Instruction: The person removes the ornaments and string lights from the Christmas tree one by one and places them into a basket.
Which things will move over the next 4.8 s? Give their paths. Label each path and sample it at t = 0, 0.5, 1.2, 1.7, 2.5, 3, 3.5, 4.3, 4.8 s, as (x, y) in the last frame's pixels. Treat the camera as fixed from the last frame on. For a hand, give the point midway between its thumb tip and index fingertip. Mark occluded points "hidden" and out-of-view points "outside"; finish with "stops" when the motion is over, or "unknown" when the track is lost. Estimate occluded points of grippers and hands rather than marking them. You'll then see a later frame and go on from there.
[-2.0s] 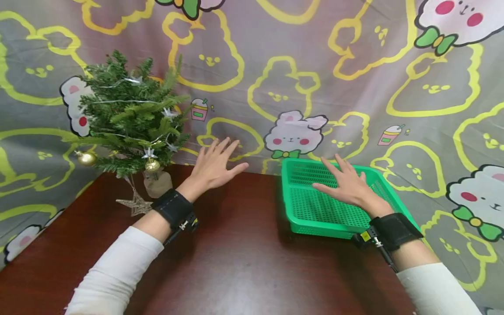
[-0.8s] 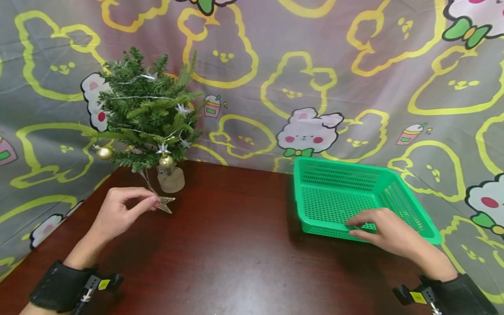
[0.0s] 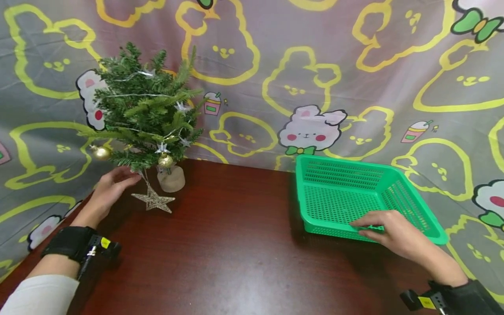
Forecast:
small Christmas tree: (147, 112) (147, 112) (148, 113) (147, 113) (154, 116) (167, 120) (178, 123) (194, 126) (209, 127)
textured gold ball ornament: (165, 162) (165, 162) (165, 162) (165, 162) (172, 165) (186, 169) (199, 173) (217, 175) (234, 177)
gold wire star ornament: (154, 201) (154, 201) (154, 201) (154, 201) (164, 205) (173, 208) (183, 212) (194, 215) (208, 218)
left hand: (134, 171) (155, 176) (162, 174) (161, 175) (165, 178) (178, 181) (185, 179) (198, 182) (209, 185)

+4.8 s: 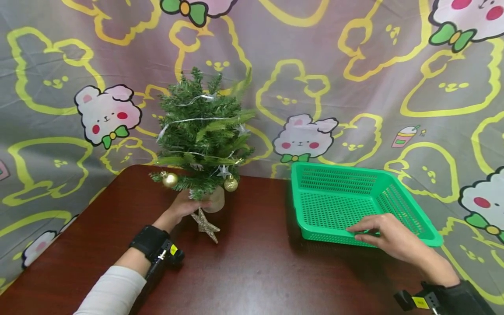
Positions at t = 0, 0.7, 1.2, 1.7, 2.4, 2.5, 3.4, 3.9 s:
small Christmas tree: (205, 136) (217, 137) (224, 137) (231, 138) stops
textured gold ball ornament: (231, 185) (247, 184) (256, 185) (266, 185) (269, 184) stops
gold wire star ornament: (206, 226) (217, 226) (225, 227) (232, 227) stops
left hand: (206, 194) (216, 195) (223, 199) (228, 201) (229, 201) (229, 201) (205, 187) (172, 145)

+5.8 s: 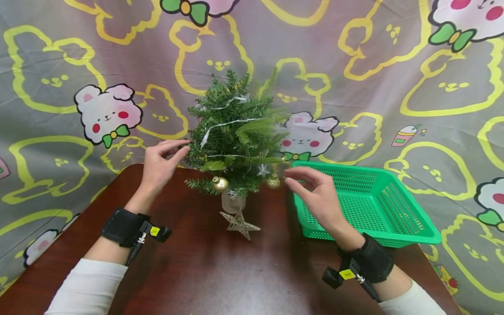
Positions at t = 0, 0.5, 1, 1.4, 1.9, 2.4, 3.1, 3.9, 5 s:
textured gold ball ornament: (273, 182) (273, 182) (274, 182) (275, 183) (279, 183) (281, 183) (283, 181) (282, 180) (285, 185)
right hand: (286, 176) (277, 168) (276, 167) (275, 167) (278, 164) (280, 162) (284, 157) stops

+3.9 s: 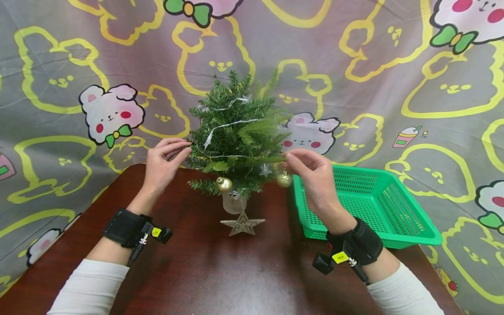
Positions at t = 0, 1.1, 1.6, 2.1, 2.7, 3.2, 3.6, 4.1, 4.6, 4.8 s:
textured gold ball ornament: (283, 180) (286, 186) (294, 188) (301, 189) (318, 190) (328, 195) (332, 201) (336, 206) (337, 210) (340, 212)
right hand: (288, 154) (290, 157) (297, 160) (306, 162) (323, 165) (332, 171) (338, 178) (341, 185) (343, 191) (344, 193)

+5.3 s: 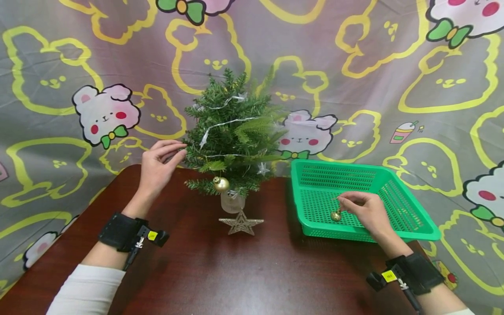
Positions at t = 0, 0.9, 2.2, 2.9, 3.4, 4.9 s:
right hand: (338, 199) (338, 214) (343, 219) (315, 208) (285, 208) (240, 205)

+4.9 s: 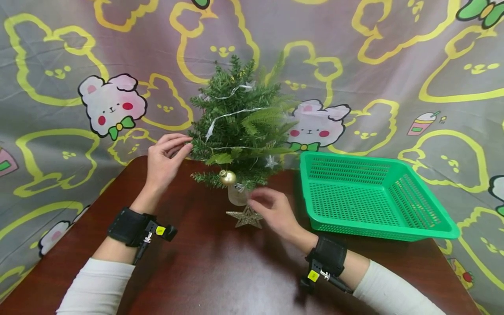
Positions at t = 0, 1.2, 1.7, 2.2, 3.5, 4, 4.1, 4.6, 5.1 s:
gold wire star ornament: (246, 217) (248, 222) (252, 226) (258, 225) (263, 228) (264, 226) (263, 225) (266, 220) (258, 220)
right hand: (247, 200) (247, 196) (249, 195) (254, 191) (255, 187) (256, 181) (256, 178) (255, 172) (249, 170)

